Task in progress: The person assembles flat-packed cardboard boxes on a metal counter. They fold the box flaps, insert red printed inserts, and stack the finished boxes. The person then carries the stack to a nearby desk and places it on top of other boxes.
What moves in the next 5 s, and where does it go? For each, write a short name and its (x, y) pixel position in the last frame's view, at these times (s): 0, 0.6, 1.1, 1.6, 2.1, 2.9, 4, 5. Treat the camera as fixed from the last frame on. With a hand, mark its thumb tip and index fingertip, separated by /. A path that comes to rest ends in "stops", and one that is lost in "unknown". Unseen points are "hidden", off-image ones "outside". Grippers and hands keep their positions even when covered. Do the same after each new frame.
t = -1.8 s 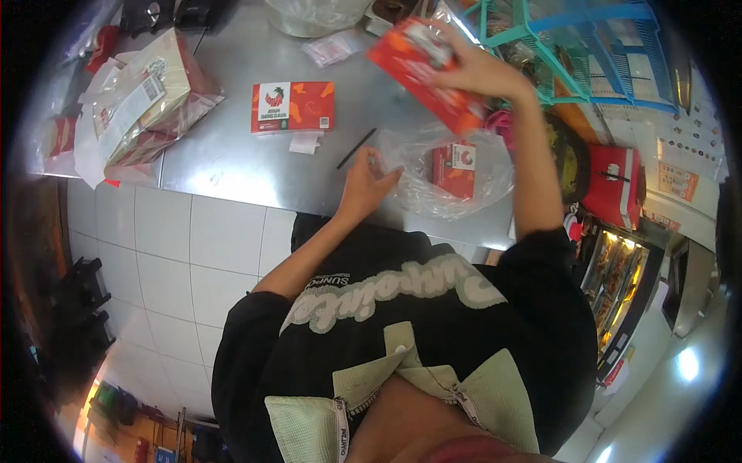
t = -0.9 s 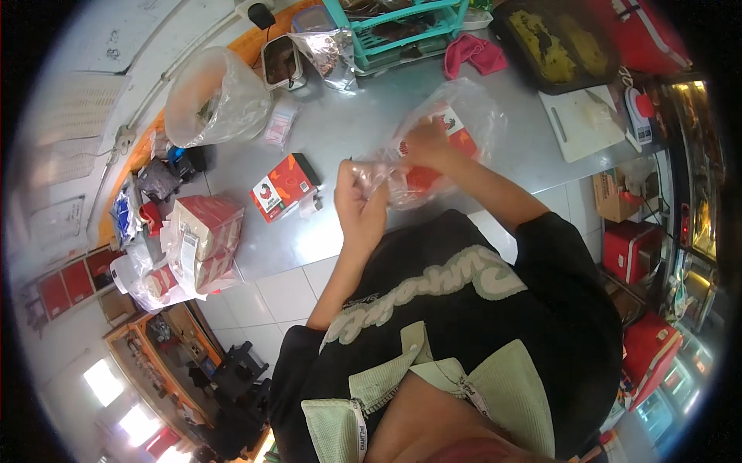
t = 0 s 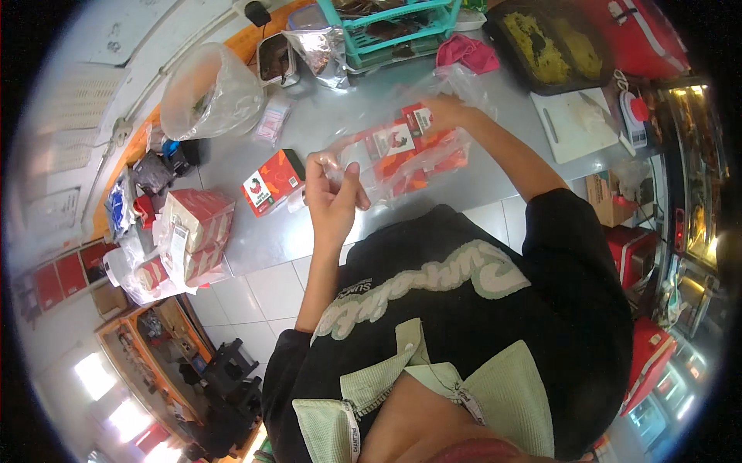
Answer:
red printed food box: (406, 150) (390, 145) (401, 153) (401, 153) (401, 153) hidden hidden hidden
red printed food box: (272, 182) (272, 182) (272, 182) (276, 178) (314, 93) (345, 169) (345, 169) hidden
clear plastic carrier bag: (415, 141) (347, 163) (354, 159) (331, 193) (314, 177) (318, 167) (206, 286) hidden
left hand: (355, 165)/(334, 166) (338, 165)/(316, 157) (319, 180)/(305, 168) (341, 219)/(345, 206) (318, 192)/(312, 166) (350, 171)/(327, 147) (185, 278)/(179, 270) (197, 338)/(198, 335)
right hand: (427, 142)/(416, 105) (406, 166)/(382, 118) (415, 167)/(409, 153) (295, 188)/(260, 162) (336, 102)/(339, 59) (456, 161)/(448, 119) (273, 304)/(267, 303) (112, 221)/(112, 220)

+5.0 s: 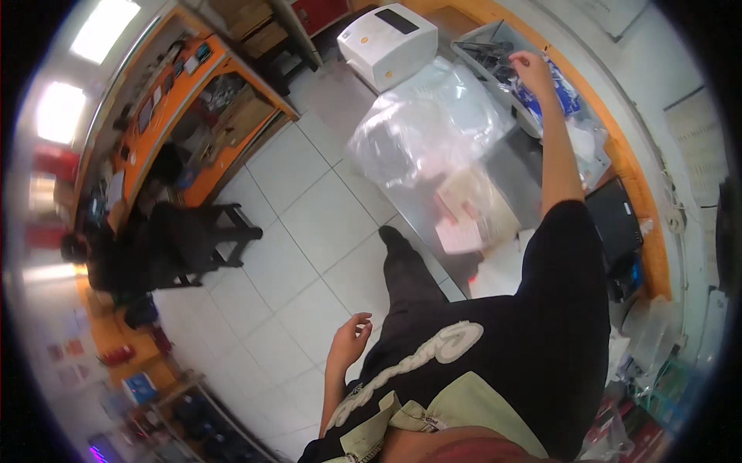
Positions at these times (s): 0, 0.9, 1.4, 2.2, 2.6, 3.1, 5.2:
bunch of wrapped black plastic spoons: hidden hidden hidden hidden (498, 48) (548, 21) outside
left hand: (370, 325)/(369, 316) (298, 236)/(300, 229) (310, 241)/(311, 233) (321, 221)/(322, 212) (315, 228)/(316, 219) (314, 223)/(318, 213) (624, 443)/(627, 435)
right hand: (512, 60)/(509, 56) (522, 30)/(520, 30) (528, 41)/(522, 47) (485, 63)/(497, 60) (492, 52)/(505, 52) (537, 22)/(547, 18) outside

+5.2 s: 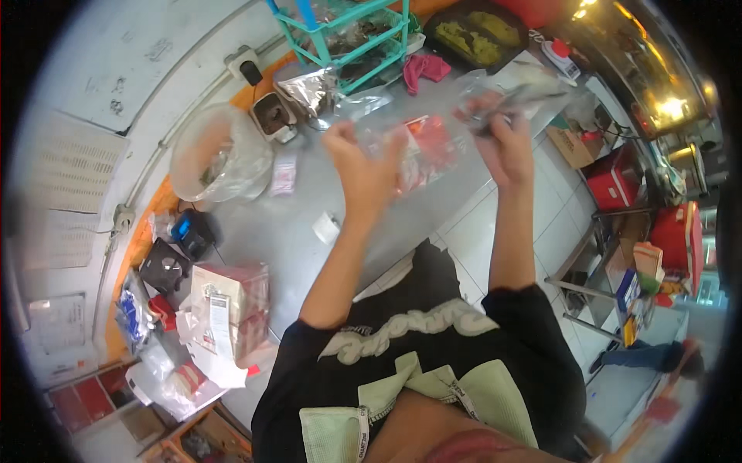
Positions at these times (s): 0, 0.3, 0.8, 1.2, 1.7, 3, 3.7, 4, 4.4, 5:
red printed food box: (422, 150) (422, 150) (422, 150) (422, 150) (422, 150) (515, 155) (311, 266) (306, 264) stops
clear plastic carrier bag: (420, 141) (433, 120) (433, 123) (429, 124) (428, 145) (512, 128) (314, 249) (320, 250) (329, 250) (333, 257)
bunch of wrapped black plastic spoons: (508, 106) (411, 115) (429, 123) (429, 123) (429, 123) (509, 149) (298, 228) (290, 237) hidden hidden
left hand: (371, 141)/(359, 140) (368, 114)/(373, 118) (350, 128)/(342, 129) (438, 139)/(430, 128) (403, 142)/(400, 133) (459, 105)/(439, 108) (295, 254)/(285, 256) (306, 255)/(299, 252) (330, 238)/(332, 231) (322, 249)/(329, 242)
right hand: (478, 126)/(474, 121) (413, 125)/(403, 112) (491, 107)/(491, 99) (403, 143)/(396, 126) (453, 181)/(447, 176) (466, 159)/(456, 138) (393, 180)/(397, 197) (334, 182)/(338, 192) (159, 257)/(168, 255) (156, 265)/(154, 263)

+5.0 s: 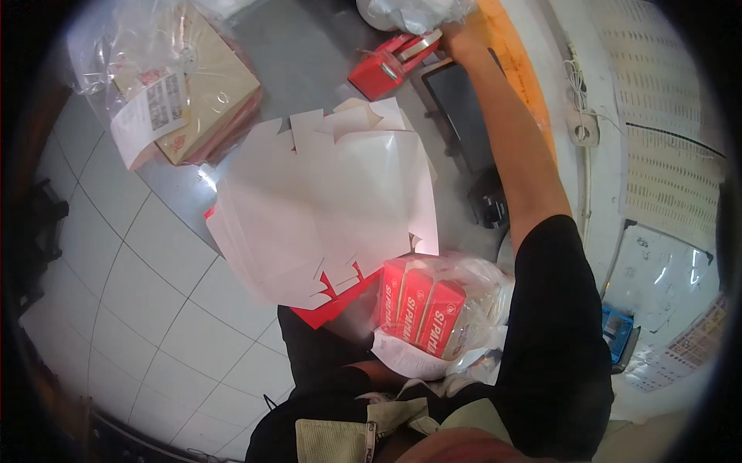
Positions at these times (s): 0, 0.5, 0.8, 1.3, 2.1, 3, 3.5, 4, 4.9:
clear plastic carrier bag: (470, 368) (463, 384) (474, 361) (473, 352) (481, 352) (480, 355) (475, 351) (472, 360) (472, 360)
white paper receipt: (470, 339) (470, 339) (470, 339) (470, 339) (470, 339) hidden hidden hidden (527, 382)
thin cable tie: hidden hidden (561, 102) (513, 352) (461, 351) (456, 350) hidden hidden hidden
left hand: (484, 369)/(484, 369) (484, 373)/(483, 373) (475, 359)/(473, 360) (461, 342)/(459, 339) (460, 345)/(455, 344) (465, 363)/(466, 355) (450, 361)/(452, 351) (458, 387)/(453, 383) (510, 374)/(528, 365)
right hand: (439, 41)/(441, 35) (470, 30)/(472, 28) (572, 94)/(563, 85) (513, 353)/(512, 348) (459, 354)/(462, 351) (458, 350)/(463, 342) (481, 329)/(481, 324) (458, 312)/(458, 308) (524, 377)/(535, 369)

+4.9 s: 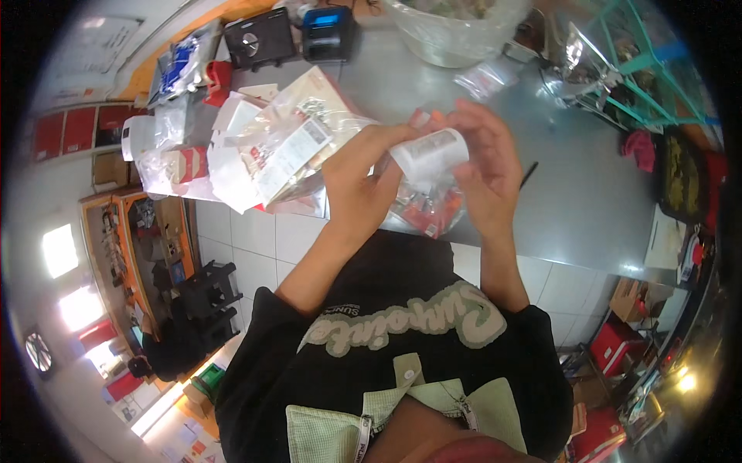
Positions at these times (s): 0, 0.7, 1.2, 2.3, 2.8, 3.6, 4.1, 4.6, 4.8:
white paper receipt: (429, 156) (171, 182) (149, 205) (147, 200) (183, 199) (411, 202) (396, 204) stops
left hand: (399, 163)/(410, 124) (162, 171)/(173, 177) (132, 185)/(137, 174) (142, 179)/(149, 169) (185, 193)/(195, 191) (411, 189)/(407, 169) (205, 146)/(215, 145) (217, 100)/(237, 97) (226, 99)/(240, 99)
right hand: (448, 153)/(458, 120) (185, 191)/(187, 166) (170, 223)/(172, 209) (210, 99)/(218, 97) (190, 189)/(194, 187) (462, 186)/(483, 185) (232, 199)/(236, 199) (224, 84)/(233, 88) (215, 129)/(218, 138)

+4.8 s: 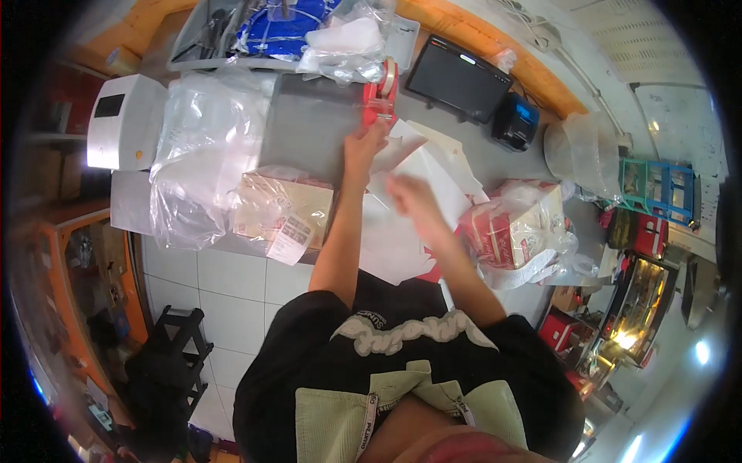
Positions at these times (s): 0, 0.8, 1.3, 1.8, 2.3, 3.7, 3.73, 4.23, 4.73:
clear plastic carrier bag: (574, 264) (574, 264) (574, 264) (574, 264) (569, 249) (606, 287) (606, 287) hidden hidden
large bagged stack of cream and red boxes: (518, 229) (518, 229) (518, 229) (518, 229) (535, 230) (543, 217) stops
small bagged cream and red box: (284, 211) (284, 211) (284, 211) (284, 211) (284, 211) (284, 211) (284, 211) (324, 129) (318, 92)
left hand: (376, 120)/(383, 126) (536, 292)/(537, 289) (529, 233)/(520, 228) (502, 246)/(497, 226) (512, 241)/(494, 224) (274, 269)/(269, 258) (272, 265)/(266, 254) (315, 187)/(302, 152) (345, 176)/(346, 162)
right hand: (390, 169)/(391, 183) (545, 314)/(545, 318) (542, 261)/(547, 257) (522, 271)/(549, 256) (528, 258)/(551, 245) (333, 204)/(333, 188) (308, 204)/(309, 187) (307, 85)/(306, 94) (433, 144)/(450, 129)

